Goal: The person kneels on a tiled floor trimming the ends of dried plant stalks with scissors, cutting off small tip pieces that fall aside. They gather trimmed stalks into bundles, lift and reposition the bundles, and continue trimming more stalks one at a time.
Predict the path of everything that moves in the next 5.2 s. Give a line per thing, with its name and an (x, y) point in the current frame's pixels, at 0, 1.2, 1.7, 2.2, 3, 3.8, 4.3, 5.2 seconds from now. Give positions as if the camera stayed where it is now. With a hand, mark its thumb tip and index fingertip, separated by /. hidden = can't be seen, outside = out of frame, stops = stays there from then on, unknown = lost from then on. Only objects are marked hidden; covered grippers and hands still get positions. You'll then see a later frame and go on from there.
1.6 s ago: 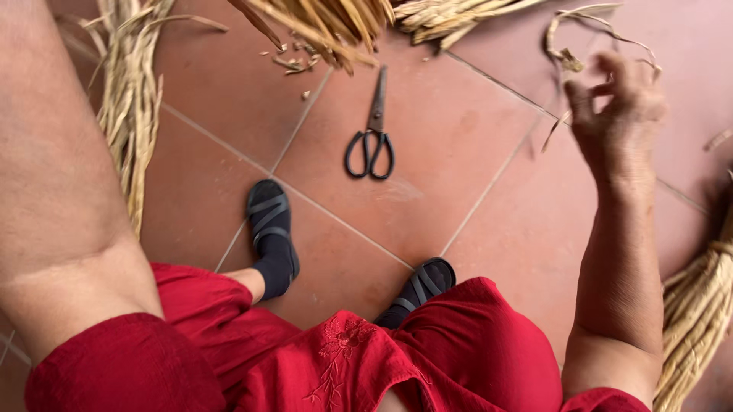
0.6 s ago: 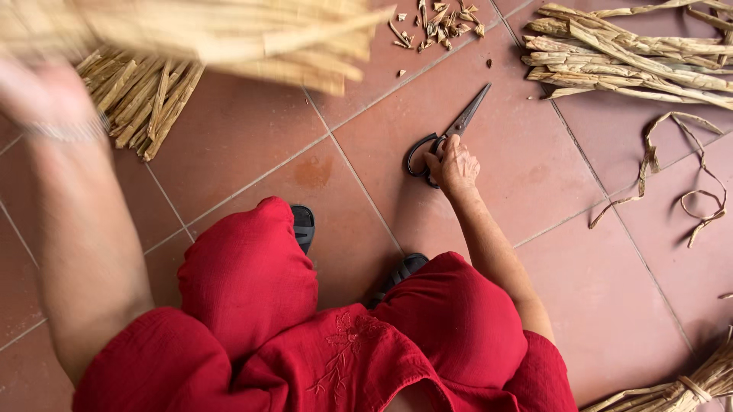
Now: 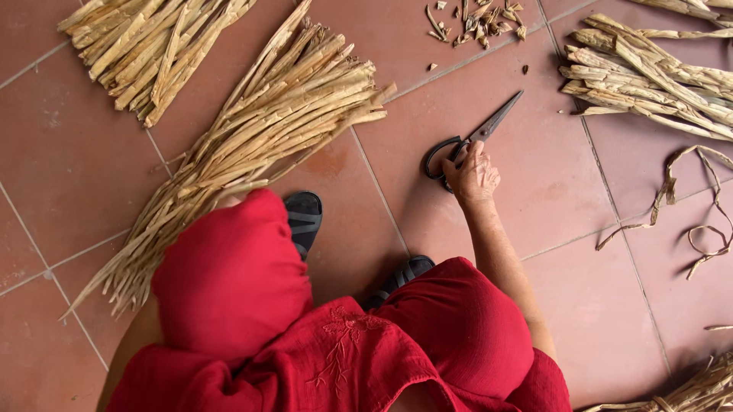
black-handled scissors: (470, 142) (467, 66) (388, 108) (396, 110) (437, 123) (421, 134) (394, 125) (425, 124)
bundle of dried stalks: (238, 151) (315, 137) (299, 137) (304, 135) (295, 140) (293, 119) (294, 119) (286, 119)
left hand: (206, 175)/(213, 174) (369, 77)/(371, 83) (378, 70)/(379, 62) (397, 68)/(397, 63) (393, 102)/(390, 98) (384, 118)/(382, 114) (389, 92)/(391, 90) (373, 92)/(375, 76)
right hand: (444, 165)/(472, 150) (485, 79)/(467, 66) (399, 117)/(388, 101) (404, 119)/(400, 103) (441, 124)/(427, 124) (423, 138)/(411, 136) (397, 134)/(396, 124) (422, 131)/(413, 130)

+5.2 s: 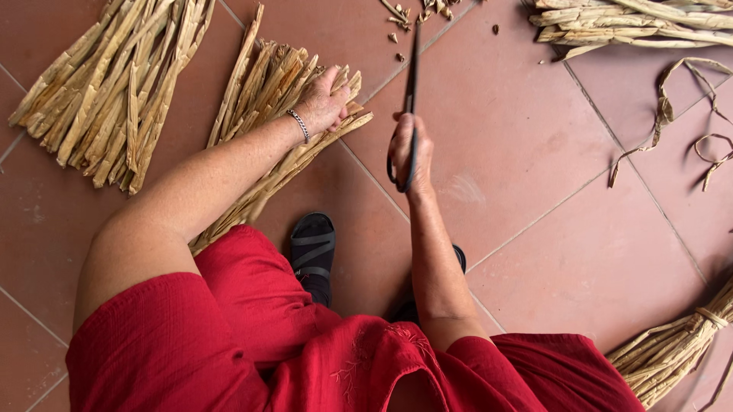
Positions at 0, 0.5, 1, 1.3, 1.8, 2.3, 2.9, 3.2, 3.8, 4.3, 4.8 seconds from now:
black-handled scissors: (409, 112) (419, 121) (378, 121) (374, 120) (396, 115) (403, 117) (362, 119) (357, 118) (356, 116) (357, 119) (399, 106)
bundle of dried stalks: (266, 143) (268, 128) (274, 146) (273, 147) (279, 155) (279, 154) (283, 151) (283, 156) (282, 157) (284, 156) (283, 149)
left hand: (345, 91)/(341, 74) (353, 114)/(352, 122) (355, 86)/(349, 83) (358, 87)/(354, 87) (341, 74)/(341, 72) (318, 83)/(312, 74) (328, 87)/(322, 70) (337, 84)/(330, 82) (338, 75)/(333, 75) (340, 81)/(333, 80) (299, 66)/(277, 42)
right hand: (406, 118)/(395, 119) (422, 121)/(404, 125) (384, 127)/(376, 122) (376, 126)/(372, 117) (396, 119)/(383, 123) (406, 117)/(389, 124) (364, 125)/(364, 118) (357, 126)/(359, 114) (357, 125)/(361, 114) (356, 127)/(358, 131) (399, 108)/(386, 115)

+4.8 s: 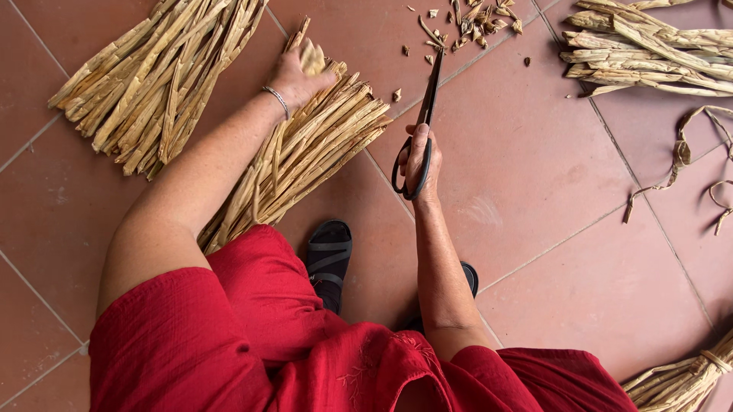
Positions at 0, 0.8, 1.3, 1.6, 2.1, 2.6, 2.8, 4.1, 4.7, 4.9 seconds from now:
black-handled scissors: (423, 124) (373, 133) (368, 130) (373, 133) (391, 132) (365, 136) (358, 132) (389, 120) (383, 133) (369, 133)
left hand: (329, 77)/(310, 51) (347, 89)/(342, 84) (353, 92)/(347, 88) (353, 95)/(348, 92) (317, 79)/(299, 51) (332, 77)/(301, 45) (338, 75)/(329, 71) (335, 72)/(326, 66) (337, 102)/(329, 94) (333, 104)/(321, 85)
right hand: (423, 126)/(407, 131) (375, 140)/(370, 141) (367, 138)/(367, 137) (372, 137)/(364, 141) (394, 135)/(377, 140) (365, 140)/(359, 141) (358, 138)/(358, 132) (389, 123)/(375, 126) (384, 135)/(371, 142) (372, 136)/(364, 140)

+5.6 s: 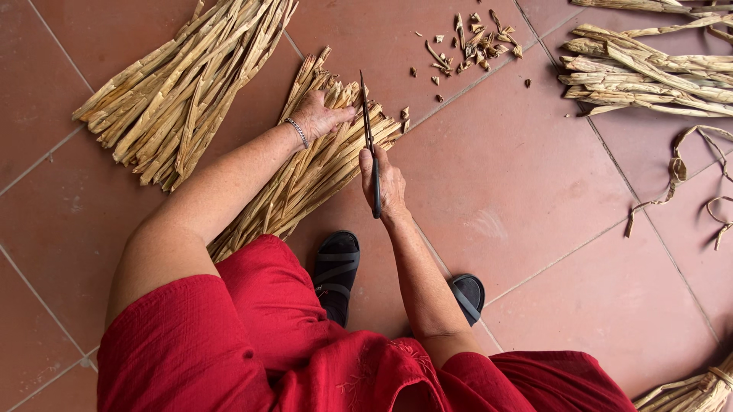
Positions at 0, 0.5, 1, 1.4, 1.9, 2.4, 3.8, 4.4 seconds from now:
black-handled scissors: (370, 144) (369, 141) (368, 145) (369, 139) (371, 144) (397, 143) (364, 146) (364, 142)
left hand: (356, 110)/(335, 96) (353, 117)/(332, 97) (354, 116)/(336, 100) (354, 111)/(344, 106) (358, 122)/(354, 119) (325, 100)/(317, 91) (353, 116)/(333, 102) (355, 109)/(327, 94)
right hand: (363, 151)/(372, 147) (366, 150)/(373, 144) (364, 152)/(368, 152) (372, 145)/(363, 141) (372, 148)/(365, 152) (399, 145)/(382, 151) (362, 150)/(358, 151) (364, 148)/(362, 141)

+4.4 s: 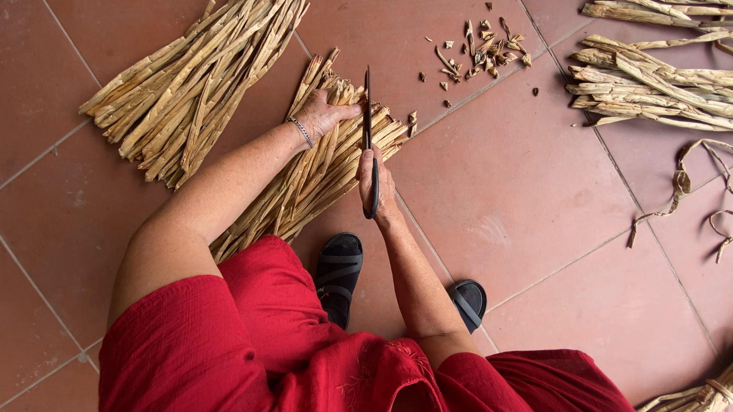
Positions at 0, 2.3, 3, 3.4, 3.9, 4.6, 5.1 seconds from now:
black-handled scissors: (369, 144) (327, 170) (345, 173) (344, 172) (409, 123) (395, 138) (391, 111)
bundle of dried stalks: (312, 174) (272, 190) (272, 190) (272, 190) (272, 190) (306, 167) (324, 168)
right hand: (369, 150)/(366, 143) (333, 185)/(322, 154) (359, 195)/(348, 166) (353, 193)/(347, 164) (407, 128)/(395, 129) (392, 143)/(389, 137) (391, 122)/(392, 100)

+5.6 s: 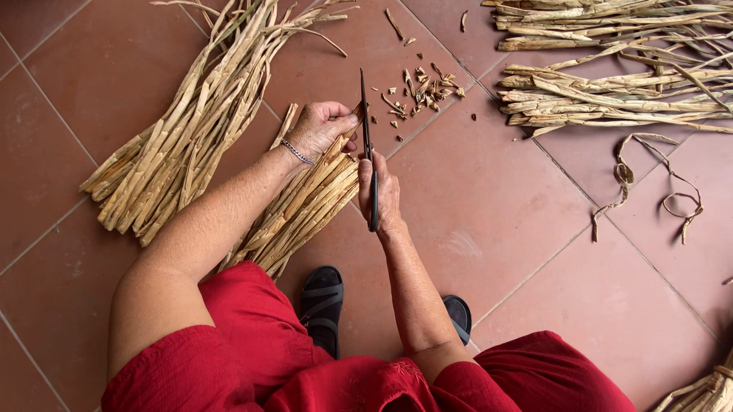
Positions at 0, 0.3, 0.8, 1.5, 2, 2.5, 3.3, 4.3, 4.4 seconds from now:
black-handled scissors: (368, 151) (382, 152) (369, 173) (353, 183) (343, 167) (354, 165) (372, 175) (344, 165) (344, 164)
bundle of dried stalks: (298, 204) (293, 206) (287, 200) (284, 198) (279, 206) (282, 208) (291, 204) (278, 206) (278, 206)
left hand: (356, 116)/(357, 121) (318, 104)/(316, 110) (288, 131)/(285, 131) (300, 123)/(297, 122) (324, 136)/(321, 136) (330, 138)/(328, 139) (305, 161)/(301, 156) (328, 139)/(316, 130) (327, 140)/(316, 134)
right hand: (364, 159)/(363, 154) (378, 157)/(370, 158) (366, 175)/(360, 177) (353, 183)/(348, 185) (345, 169)/(342, 160) (354, 169)/(346, 173) (371, 174)/(360, 179) (340, 173)/(349, 161) (341, 172)/(349, 161)

